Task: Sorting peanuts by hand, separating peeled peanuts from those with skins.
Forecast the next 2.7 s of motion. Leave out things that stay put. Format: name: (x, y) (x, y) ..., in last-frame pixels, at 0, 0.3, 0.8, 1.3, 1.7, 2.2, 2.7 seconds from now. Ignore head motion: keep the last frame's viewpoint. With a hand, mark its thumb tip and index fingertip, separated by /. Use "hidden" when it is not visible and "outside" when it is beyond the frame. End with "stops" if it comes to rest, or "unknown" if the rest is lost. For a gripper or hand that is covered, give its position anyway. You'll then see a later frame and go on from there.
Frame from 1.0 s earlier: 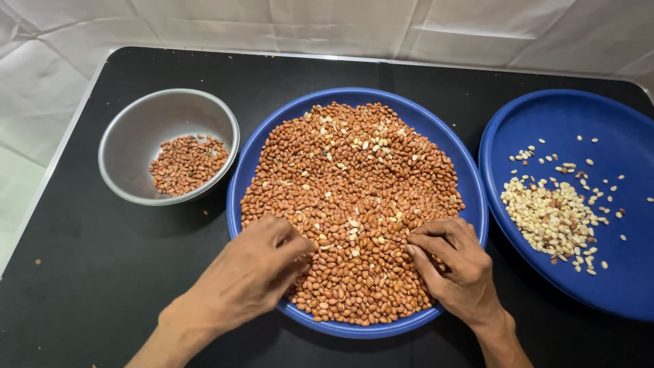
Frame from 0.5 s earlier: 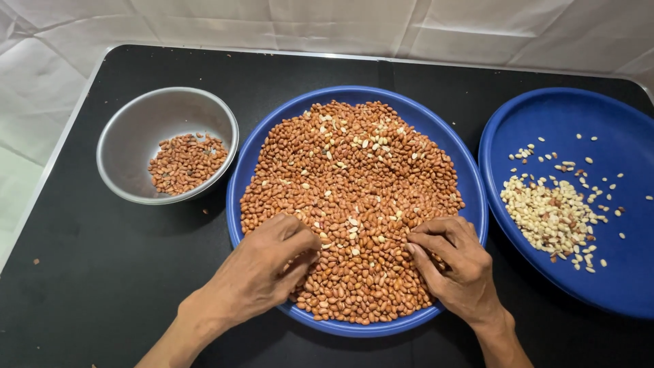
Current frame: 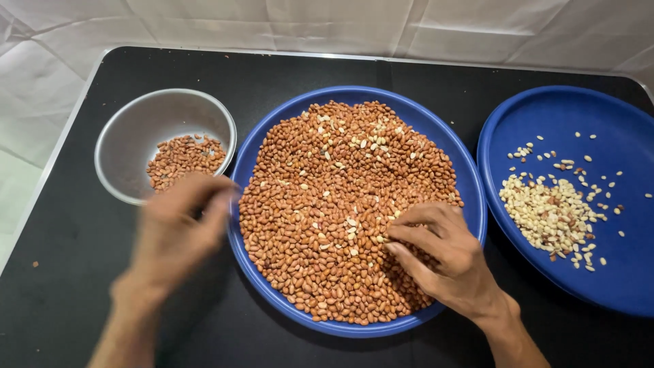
peanut with red skin: (235, 191) (200, 155) hidden hidden hidden hidden hidden
pale peeled peanut: (354, 251) (354, 251) (354, 251) (354, 251) (354, 251) (354, 251) (364, 265)
left hand: (229, 196)/(237, 192) (198, 164)/(200, 152) (267, 205)/(270, 192) (297, 221)/(299, 211) (298, 222)/(298, 211) (346, 262)/(347, 245) (359, 270)/(357, 262)
right hand: (389, 245)/(388, 234) (356, 240)/(348, 219) (348, 241)/(337, 231) (362, 240)/(354, 219) (461, 220)/(457, 207) (400, 261)/(399, 250) (375, 264)/(366, 255)

